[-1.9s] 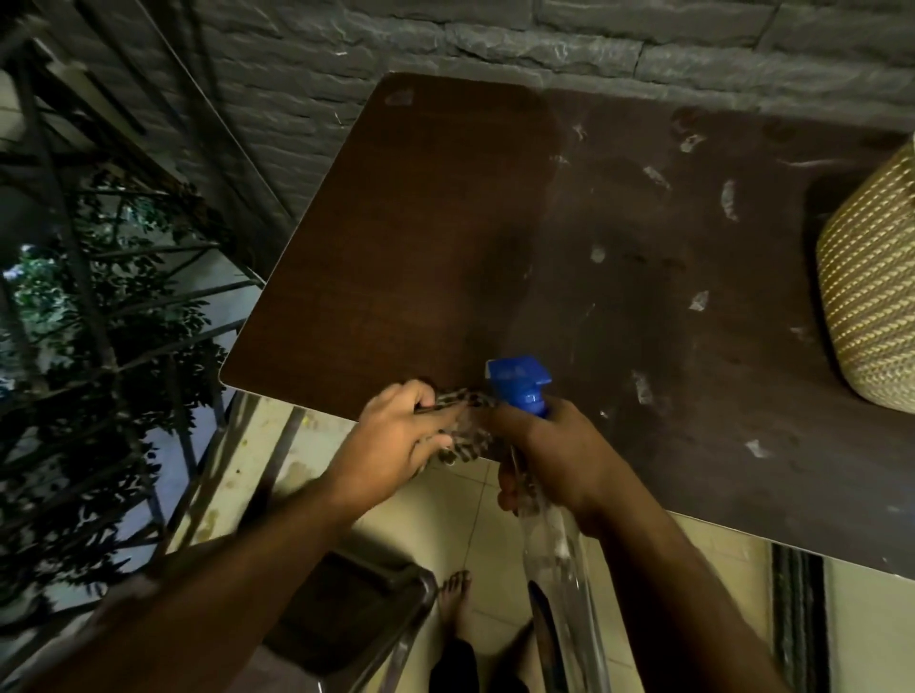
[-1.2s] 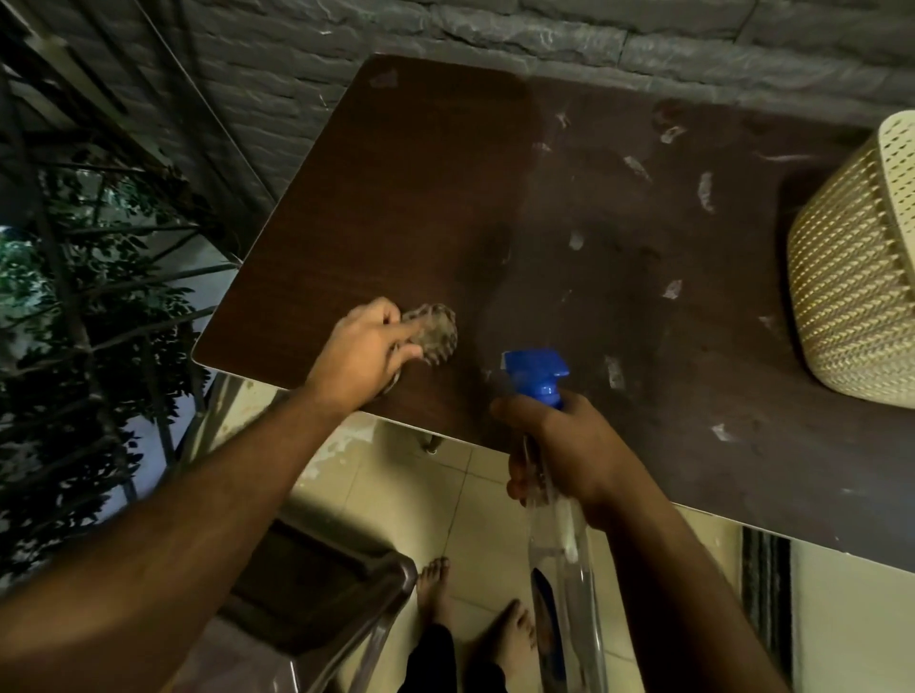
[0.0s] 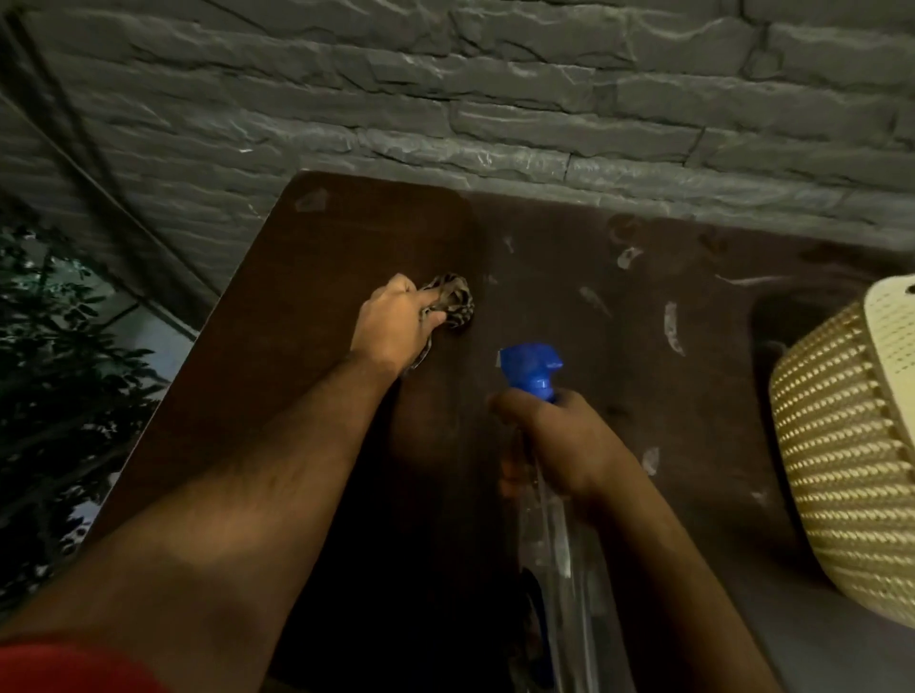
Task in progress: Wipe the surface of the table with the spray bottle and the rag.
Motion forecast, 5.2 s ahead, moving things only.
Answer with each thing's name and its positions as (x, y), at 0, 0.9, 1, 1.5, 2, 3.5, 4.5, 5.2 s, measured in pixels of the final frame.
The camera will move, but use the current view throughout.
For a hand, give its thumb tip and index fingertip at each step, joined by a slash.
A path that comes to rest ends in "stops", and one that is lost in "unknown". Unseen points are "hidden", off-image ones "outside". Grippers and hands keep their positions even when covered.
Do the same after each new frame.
clear spray bottle with blue nozzle: (552, 543) (568, 298) (572, 297) (583, 345) (561, 344) (600, 425) (603, 556) (631, 669)
checkered rag: (446, 306) (478, 203) (478, 201) (478, 200) (530, 236) (530, 300) (555, 329) (530, 358)
left hand: (438, 316)/(436, 301) (468, 198)/(463, 191) (468, 197)/(463, 190) (471, 194)/(464, 191) (518, 238)/(514, 229) (517, 300)/(524, 288) (537, 340)/(537, 323) (519, 362)/(520, 342)
right hand: (486, 407)/(500, 418) (532, 197)/(542, 216) (540, 189)/(550, 214) (537, 242)/(548, 262) (517, 252)/(524, 274) (551, 324)/(558, 341) (547, 414)/(554, 420) (551, 513)/(551, 522)

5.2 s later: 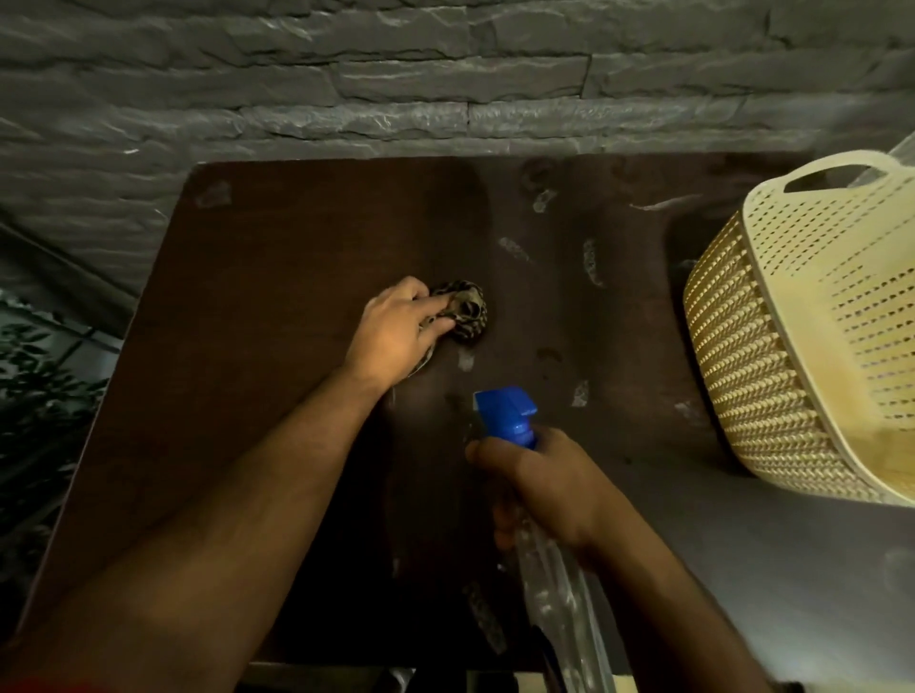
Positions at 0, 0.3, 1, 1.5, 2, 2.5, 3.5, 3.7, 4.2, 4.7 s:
clear spray bottle with blue nozzle: (550, 569) (555, 663) (534, 636) (517, 692) outside outside outside outside outside outside
checkered rag: (457, 312) (457, 316) (485, 394) (439, 477) (414, 454) (419, 440) (414, 534) (474, 539) (517, 544) (482, 406)
left hand: (446, 317)/(446, 298) (448, 319)/(447, 298) (467, 398)/(470, 379) (411, 480)/(427, 454) (404, 475)/(407, 448) (411, 456)/(407, 428) (403, 554)/(405, 522) (467, 571)/(464, 540) (499, 563)/(491, 535) (479, 418)/(468, 388)
right hand: (467, 449)/(476, 458) (448, 551)/(473, 577) (465, 498)/(476, 505) (449, 535)/(458, 537) (469, 590)/(481, 584) outside outside outside outside (596, 683)/(601, 670)

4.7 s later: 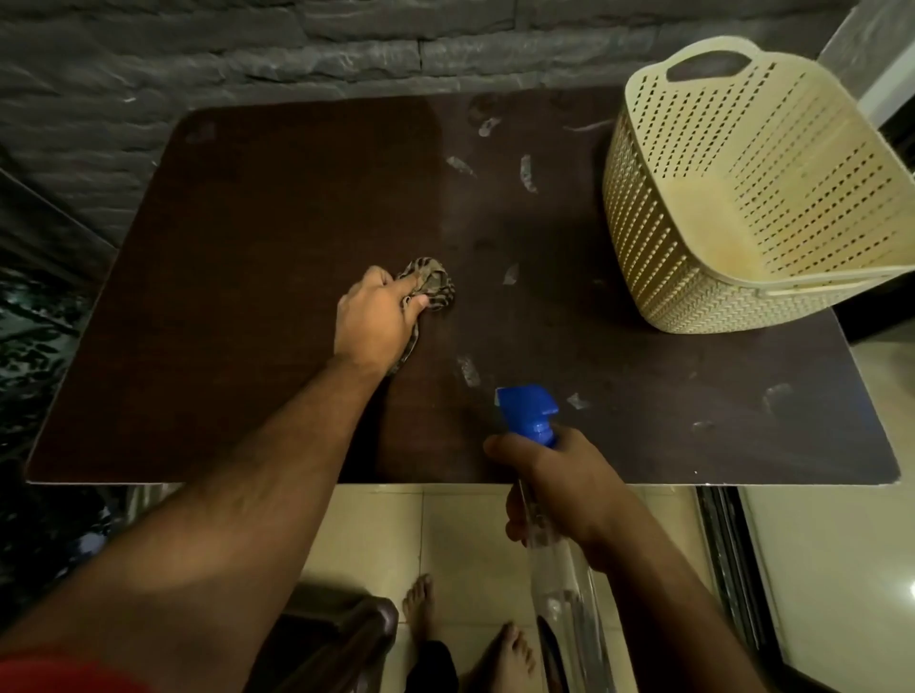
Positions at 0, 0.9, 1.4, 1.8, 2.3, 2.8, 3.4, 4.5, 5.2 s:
clear spray bottle with blue nozzle: (560, 564) (489, 254) (485, 158) (513, 153) (504, 176) (499, 182) (498, 201) (512, 254) (534, 323)
checkered rag: (425, 289) (431, 137) (438, 103) (436, 98) (447, 99) (493, 121) (453, 139) (461, 211) (432, 163)
left hand: (421, 297)/(414, 275) (424, 139)/(418, 134) (430, 104)/(426, 108) (427, 96)/(425, 103) (438, 95)/(436, 101) (481, 123)/(481, 123) (443, 137)/(444, 135) (450, 211)/(457, 206) (427, 166)/(423, 162)
right hand: (486, 441)/(498, 446) (441, 181)/(454, 196) (446, 87)/(454, 105) (475, 62)/(484, 88) (466, 95)/(477, 117) (464, 122)/(469, 140) (459, 142)/(467, 161) (468, 180)/(476, 198) (475, 246)/(485, 268)

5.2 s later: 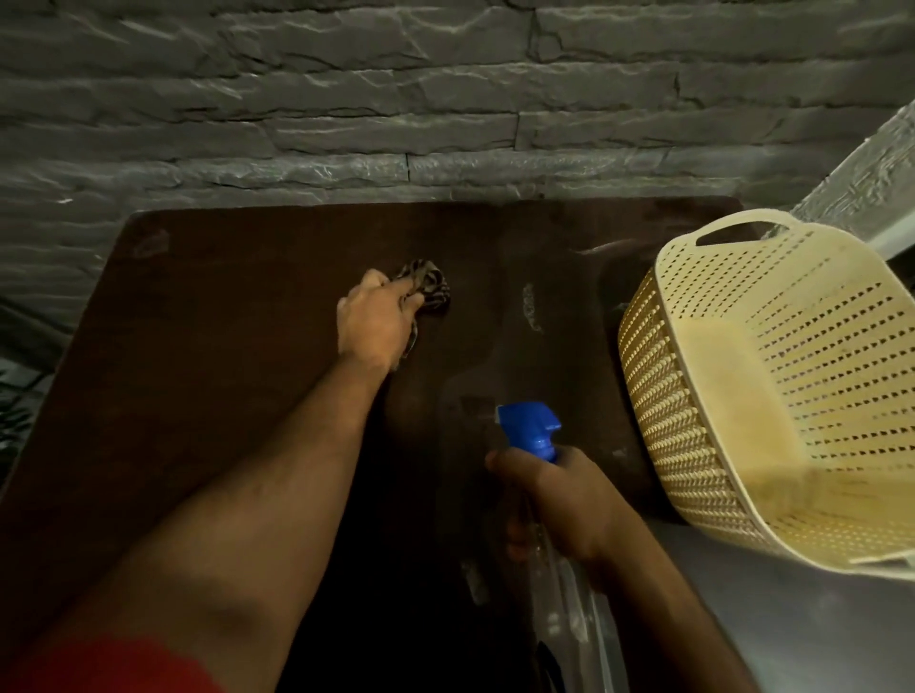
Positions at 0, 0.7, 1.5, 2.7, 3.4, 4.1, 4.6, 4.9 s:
clear spray bottle with blue nozzle: (563, 579) (600, 642) outside outside outside outside outside outside
checkered rag: (423, 289) (470, 463) (463, 475) (469, 481) (458, 433) (478, 479) (525, 629) (459, 607)
left hand: (417, 296)/(412, 286) (455, 471)/(454, 453) (454, 476)/(457, 452) (459, 475)/(465, 448) (448, 423)/(439, 401) (460, 474)/(455, 452) (505, 620)/(504, 587) (444, 605)/(444, 579)
right hand: (486, 463)/(495, 474) (525, 529)/(526, 530) (482, 597)/(494, 606) (500, 647)/(513, 650) outside outside outside outside

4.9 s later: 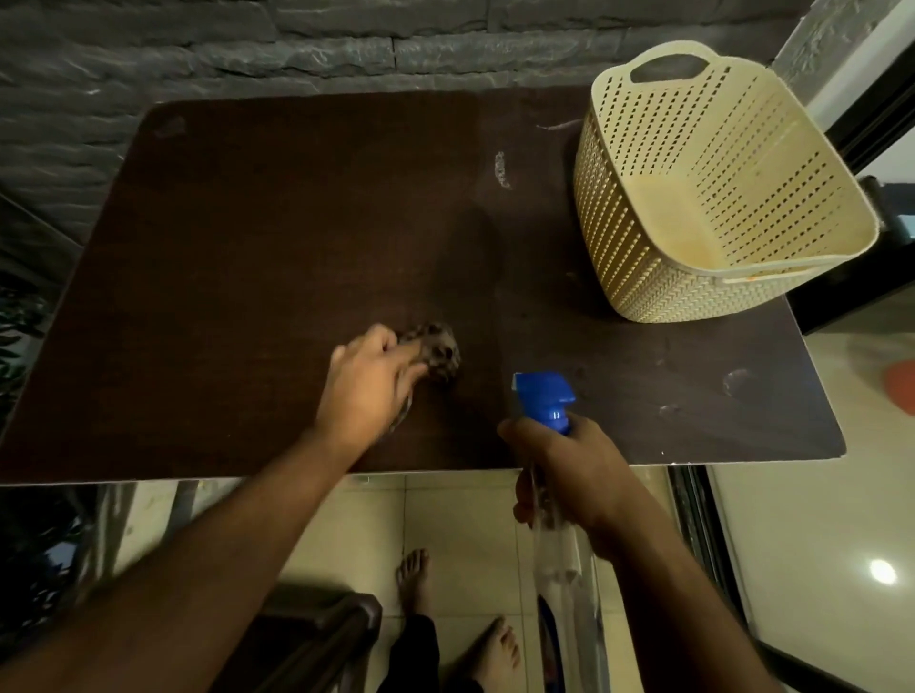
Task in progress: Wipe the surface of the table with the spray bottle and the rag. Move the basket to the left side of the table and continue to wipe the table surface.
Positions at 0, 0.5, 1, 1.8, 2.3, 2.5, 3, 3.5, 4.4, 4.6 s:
clear spray bottle with blue nozzle: (562, 546) (541, 498) (562, 447) (685, 344) (680, 342) (679, 348) (667, 362) stops
checkered rag: (432, 354) (471, 435) (450, 476) (551, 354) (591, 367) (602, 378) stops
cream plastic basket: (711, 189) (711, 189) (711, 189) (711, 189) (711, 189) (711, 189) (711, 189) (697, 180) outside outside
left hand: (422, 371)/(423, 358) (464, 452)/(464, 421) (441, 492)/(446, 456) (558, 338)/(522, 319) (603, 356)/(557, 342) (618, 373)/(567, 358) (610, 265)/(566, 272) (635, 236)/(619, 216) (248, 3)/outside (144, 16)/outside
right hand: (501, 424)/(513, 433) (482, 384)/(495, 384) (535, 358)/(562, 353) (786, 241)/(788, 198) (844, 220)/(796, 188) (810, 255)/(807, 197) (911, 286)/(896, 162) (809, 230)/(800, 216) (534, 37)/(527, 7) (425, 51)/(428, 24)

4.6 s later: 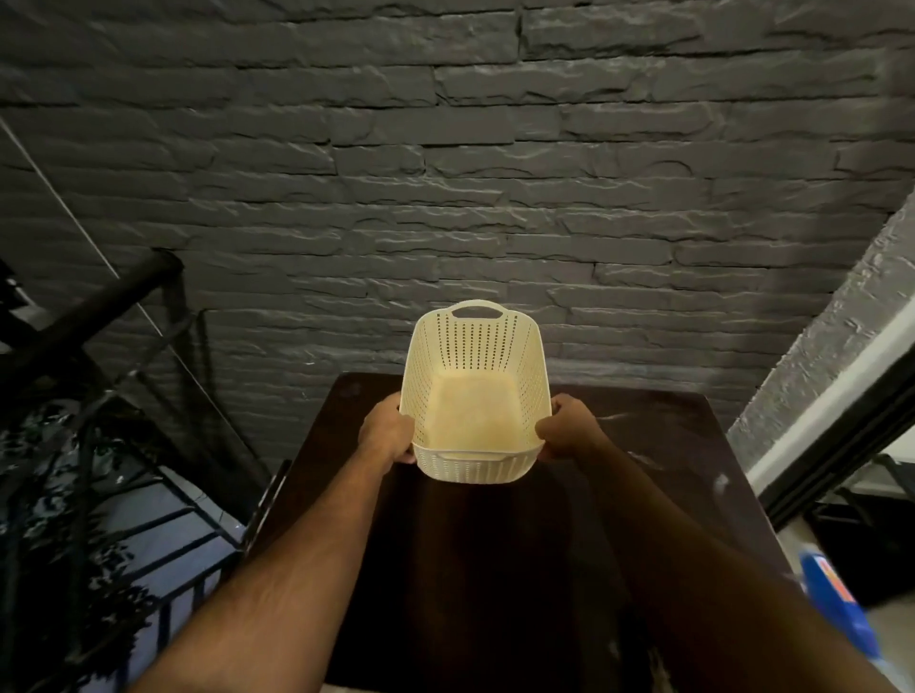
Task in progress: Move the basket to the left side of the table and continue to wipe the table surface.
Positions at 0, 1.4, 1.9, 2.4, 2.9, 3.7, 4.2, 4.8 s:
clear spray bottle with blue nozzle: (832, 629) (832, 629) (832, 629) (832, 629) (832, 629) (832, 629) (832, 629) (749, 624)
cream plastic basket: (476, 394) (358, 395) stops
left hand: (414, 417)/(424, 398) (300, 414)/(310, 400) (307, 414)/(314, 400) (313, 401)/(312, 396) (363, 402)/(365, 390) (658, 561)/(654, 538) (685, 645)/(648, 597) (664, 630)/(624, 602)
right hand: (542, 436)/(542, 416) (394, 429)/(398, 416) (398, 421)/(397, 408) (390, 412)/(410, 401) (420, 409)/(444, 394) (783, 438)/(802, 440) (876, 672)/(832, 596) (773, 628)/(757, 548)

